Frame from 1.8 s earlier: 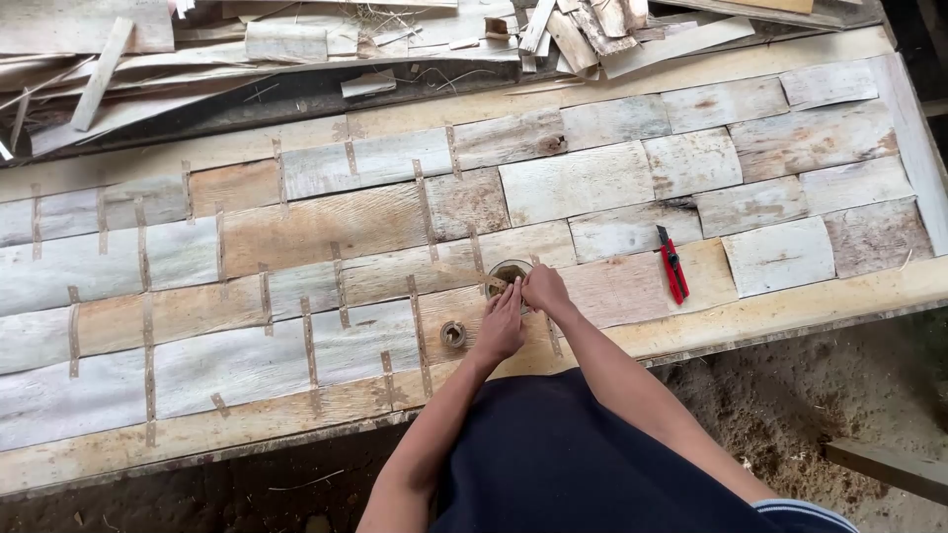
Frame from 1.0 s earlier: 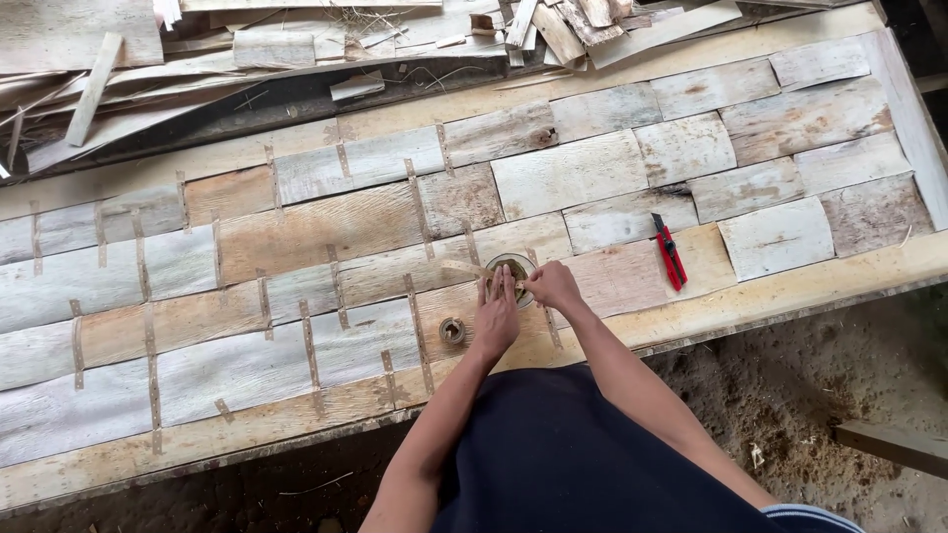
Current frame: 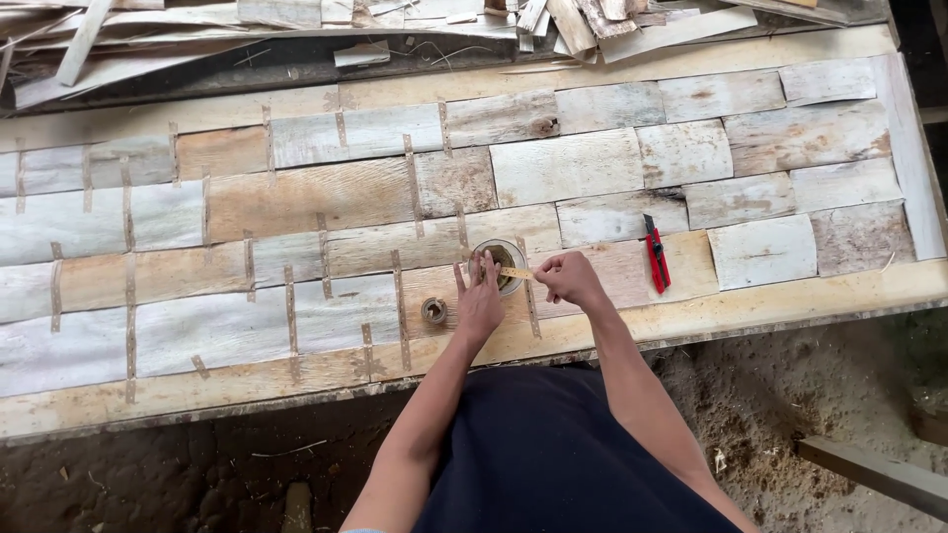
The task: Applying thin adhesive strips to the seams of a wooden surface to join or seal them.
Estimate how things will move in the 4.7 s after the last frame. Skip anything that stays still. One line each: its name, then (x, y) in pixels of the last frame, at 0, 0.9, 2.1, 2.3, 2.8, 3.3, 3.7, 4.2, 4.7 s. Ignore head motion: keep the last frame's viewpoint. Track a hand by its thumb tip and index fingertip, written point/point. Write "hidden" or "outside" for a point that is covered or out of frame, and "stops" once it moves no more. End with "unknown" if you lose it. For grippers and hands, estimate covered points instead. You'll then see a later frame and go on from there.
brown perforated tape strip: (514, 272) (580, 211) (523, 237) (510, 228) (517, 222) (516, 226) (524, 223) (522, 236) (522, 236)
small clear bowl with sponge: (496, 266) (476, 263) (410, 274) stops
left hand: (491, 303)/(493, 256) (472, 293)/(476, 293) (516, 243)/(516, 214) (508, 227)/(493, 201) (516, 221)/(500, 200) (515, 219)/(499, 201) (514, 229)/(498, 203) (509, 260)/(509, 224) (504, 259)/(503, 227)
right hand: (539, 276)/(538, 280) (590, 210)/(586, 219) (531, 235)/(532, 233) (532, 219)/(530, 213) (524, 219)/(521, 214) (528, 218)/(524, 204) (530, 215)/(529, 211) (531, 224)/(526, 219) (531, 227)/(525, 222)

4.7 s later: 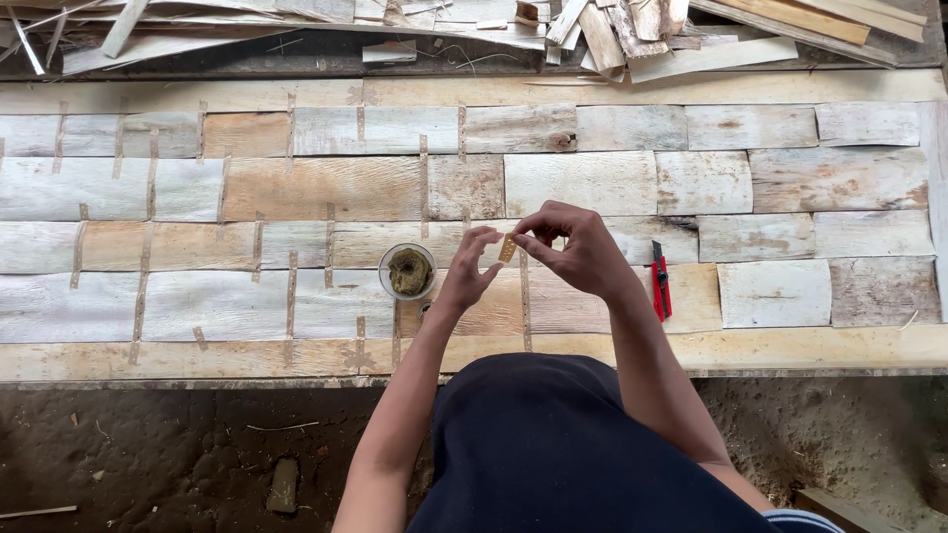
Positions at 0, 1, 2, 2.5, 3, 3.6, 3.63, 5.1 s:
brown perforated tape strip: (507, 249) (518, 221) (510, 200) (507, 194) stops
left hand: (499, 267)/(501, 236) (505, 278)/(495, 239) (512, 258)/(503, 250) (508, 248)/(499, 243) stops
right hand: (516, 241)/(511, 235) (533, 174)/(532, 169) (504, 150)/(504, 148) (503, 148)/(502, 144) (504, 146)/(502, 140) (505, 147)/(503, 141) (505, 147)/(503, 142) (505, 154)/(511, 138)

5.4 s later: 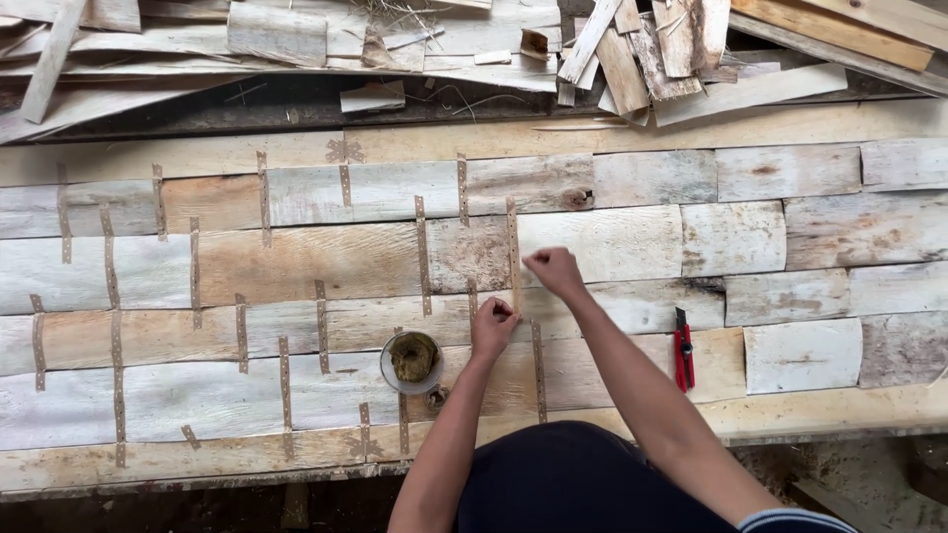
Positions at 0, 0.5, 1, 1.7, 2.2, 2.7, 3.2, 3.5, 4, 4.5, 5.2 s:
left hand: (518, 317)/(509, 312) (517, 316)/(508, 311) (513, 315)/(508, 310) (512, 314)/(509, 309) (507, 311)/(506, 307) (487, 251)/(504, 225) (490, 236)/(508, 211) (489, 236)/(510, 217) (498, 237)/(511, 216) (496, 243)/(509, 219) (494, 247)/(510, 225)
right hand: (520, 263)/(523, 265) (518, 312)/(518, 310) (520, 315)/(518, 315) (519, 320)/(517, 321) (520, 315)/(521, 314) stops

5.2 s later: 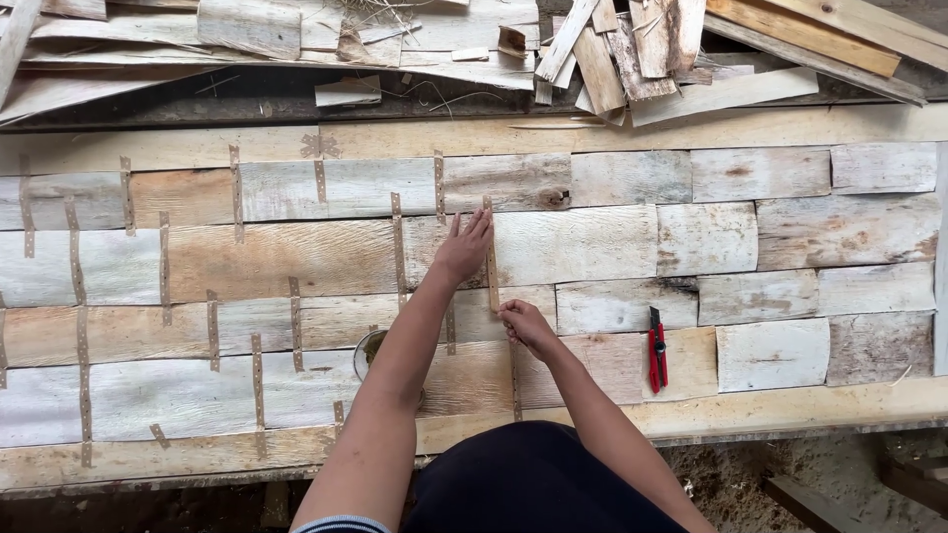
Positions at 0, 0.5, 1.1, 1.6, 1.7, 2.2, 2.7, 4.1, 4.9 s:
left hand: (477, 246)/(493, 225) (484, 247)/(492, 229) (484, 254)/(494, 238) (483, 259)/(492, 242) (483, 260)/(492, 242) (485, 272)/(494, 258) (487, 274)/(494, 260) (493, 298)/(497, 289) (494, 324)/(497, 303)

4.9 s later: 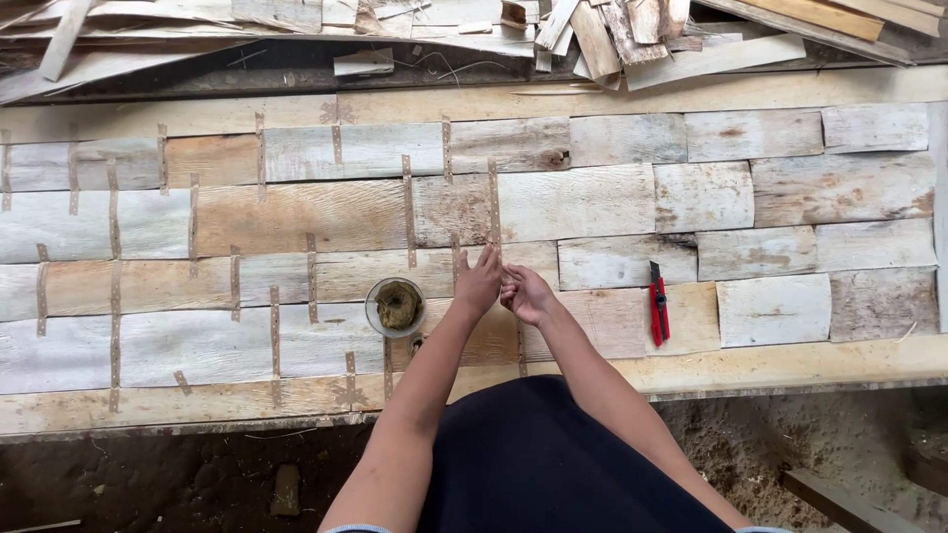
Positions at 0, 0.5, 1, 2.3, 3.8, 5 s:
left hand: (497, 278)/(500, 260) (496, 283)/(504, 259) (493, 285)/(504, 258) (495, 272)/(502, 249) (508, 336)/(501, 340) (380, 360)/(380, 356)
right hand: (504, 266)/(497, 269) (520, 271)/(501, 245) (511, 256)/(495, 247) (502, 197)/(492, 169) (649, 308)/(667, 294) (513, 295)/(496, 260)

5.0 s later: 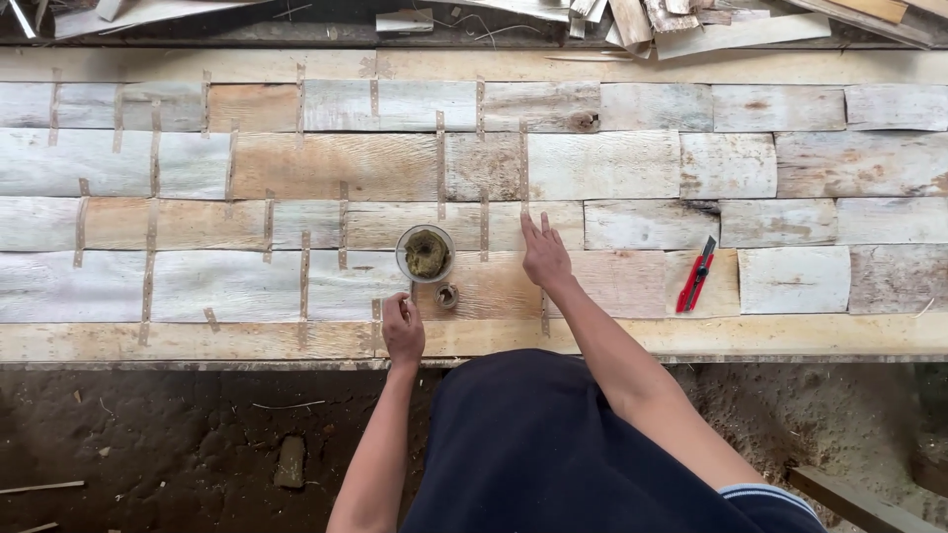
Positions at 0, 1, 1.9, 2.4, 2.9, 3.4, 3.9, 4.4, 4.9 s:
small clear bowl with sponge: (425, 253) (420, 256) (532, 272) (569, 275) stops
small roll of brown tape: (447, 298) (448, 302) (571, 269) (567, 291) (575, 275) (596, 263) (609, 250) (590, 260) (594, 256)
left hand: (407, 302)/(408, 298) (404, 270)/(398, 264) (499, 284)/(499, 278) (491, 320)/(498, 314) (587, 291)/(562, 255) (604, 280)/(582, 243) (618, 272)/(593, 233) (583, 264)/(588, 228) (612, 274)/(589, 230)
right hand: (538, 250)/(523, 215) (451, 299)/(460, 293) (571, 268)/(571, 265) (573, 287)/(568, 274) (577, 274)/(574, 253) (623, 254)/(611, 244) (619, 271)/(621, 242) (619, 258)/(620, 239) (611, 263)/(608, 241)

